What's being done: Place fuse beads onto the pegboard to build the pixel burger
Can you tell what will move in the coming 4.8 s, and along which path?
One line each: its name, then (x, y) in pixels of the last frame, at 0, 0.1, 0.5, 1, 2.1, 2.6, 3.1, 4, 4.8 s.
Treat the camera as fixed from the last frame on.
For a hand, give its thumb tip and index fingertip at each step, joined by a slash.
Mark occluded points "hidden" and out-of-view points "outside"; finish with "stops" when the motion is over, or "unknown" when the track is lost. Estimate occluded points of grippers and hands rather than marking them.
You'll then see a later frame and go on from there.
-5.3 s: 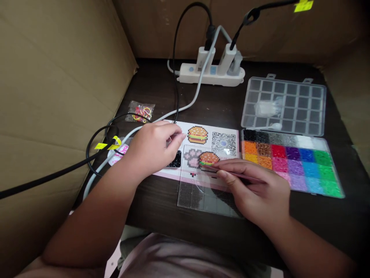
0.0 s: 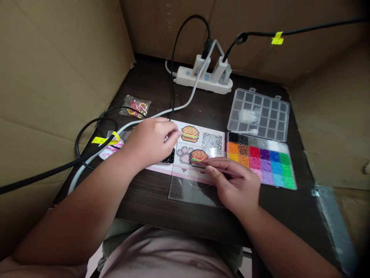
pink tweezers: (221, 169) (221, 169) (252, 168) (308, 185) (279, 176) (289, 178) (236, 174) (231, 173) (232, 173)
right hand: (208, 165)/(205, 163) (208, 165)/(205, 163) (233, 163)/(230, 160) (289, 175)/(289, 173) (264, 170)/(262, 169) (275, 170)/(272, 170) (226, 168)/(222, 168) (223, 168)/(219, 169) (223, 168)/(219, 168)

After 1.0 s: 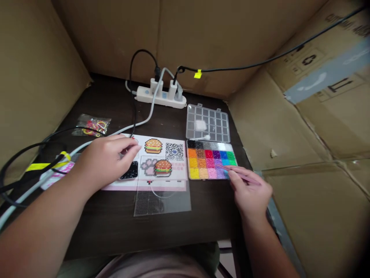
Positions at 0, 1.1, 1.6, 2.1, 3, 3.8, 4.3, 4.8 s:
pink tweezers: (240, 175) (223, 172) (228, 172) (190, 177) (187, 177) (188, 177) (237, 166) (221, 167)
right hand: (229, 169)/(230, 167) (213, 169)/(212, 168) (219, 167)/(218, 168) (182, 174)/(179, 174) (181, 174)/(177, 175) (181, 174)/(177, 175) (223, 163)/(224, 161) (213, 164)/(212, 163)

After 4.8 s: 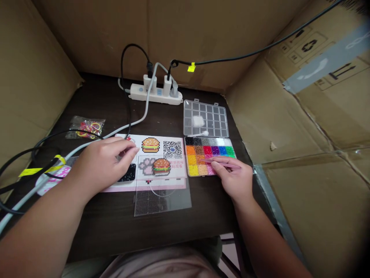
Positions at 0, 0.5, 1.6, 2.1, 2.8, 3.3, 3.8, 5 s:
pink tweezers: (220, 163) (220, 164) (193, 170) (188, 174) (187, 174) (187, 174) (188, 174) (218, 162)
right hand: (212, 161)/(211, 160) (211, 162)/(212, 161) (184, 168)/(183, 168) (181, 172)/(179, 173) (181, 172)/(178, 173) (181, 172)/(177, 172) (181, 172)/(178, 173) (209, 160)/(208, 160)

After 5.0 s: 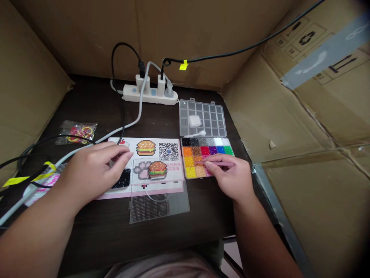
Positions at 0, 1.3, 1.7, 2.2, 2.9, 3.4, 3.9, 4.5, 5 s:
pink tweezers: (215, 163) (214, 162) (218, 161) (177, 177) (171, 179) (230, 166) (220, 166) (219, 167) (213, 168)
right hand: (206, 161)/(205, 161) (205, 160)/(205, 160) (208, 159)/(207, 158) (167, 176)/(166, 178) (162, 178)/(160, 181) (216, 164)/(216, 162) (210, 163)/(209, 162) (210, 163)/(209, 162) (201, 165)/(201, 165)

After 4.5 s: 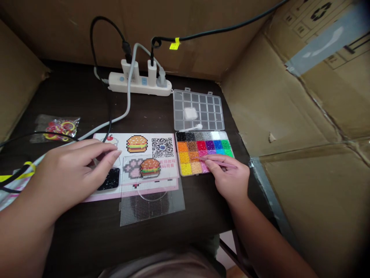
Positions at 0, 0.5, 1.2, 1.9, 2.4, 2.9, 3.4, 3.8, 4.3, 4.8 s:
pink tweezers: (216, 163) (209, 166) (165, 178) (163, 178) stops
left hand: (115, 153)/(119, 152) (115, 152)/(119, 152) (115, 153)/(120, 153) (117, 153)/(120, 153) (117, 153)/(120, 153) (117, 153)/(120, 153) (117, 153)/(120, 154) (117, 153)/(120, 154) (116, 152)/(119, 151) (98, 194)/(113, 190)
right hand: (206, 159)/(206, 159) (196, 162)/(196, 162) (155, 177)/(152, 179) stops

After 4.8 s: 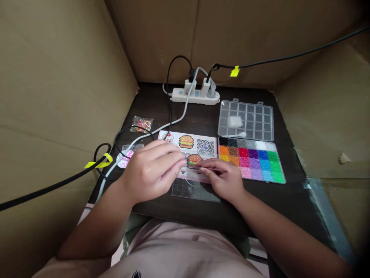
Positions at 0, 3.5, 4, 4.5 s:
pink tweezers: (207, 169) (260, 167) stops
right hand: (201, 167)/(198, 167) (250, 162)/(248, 161) stops

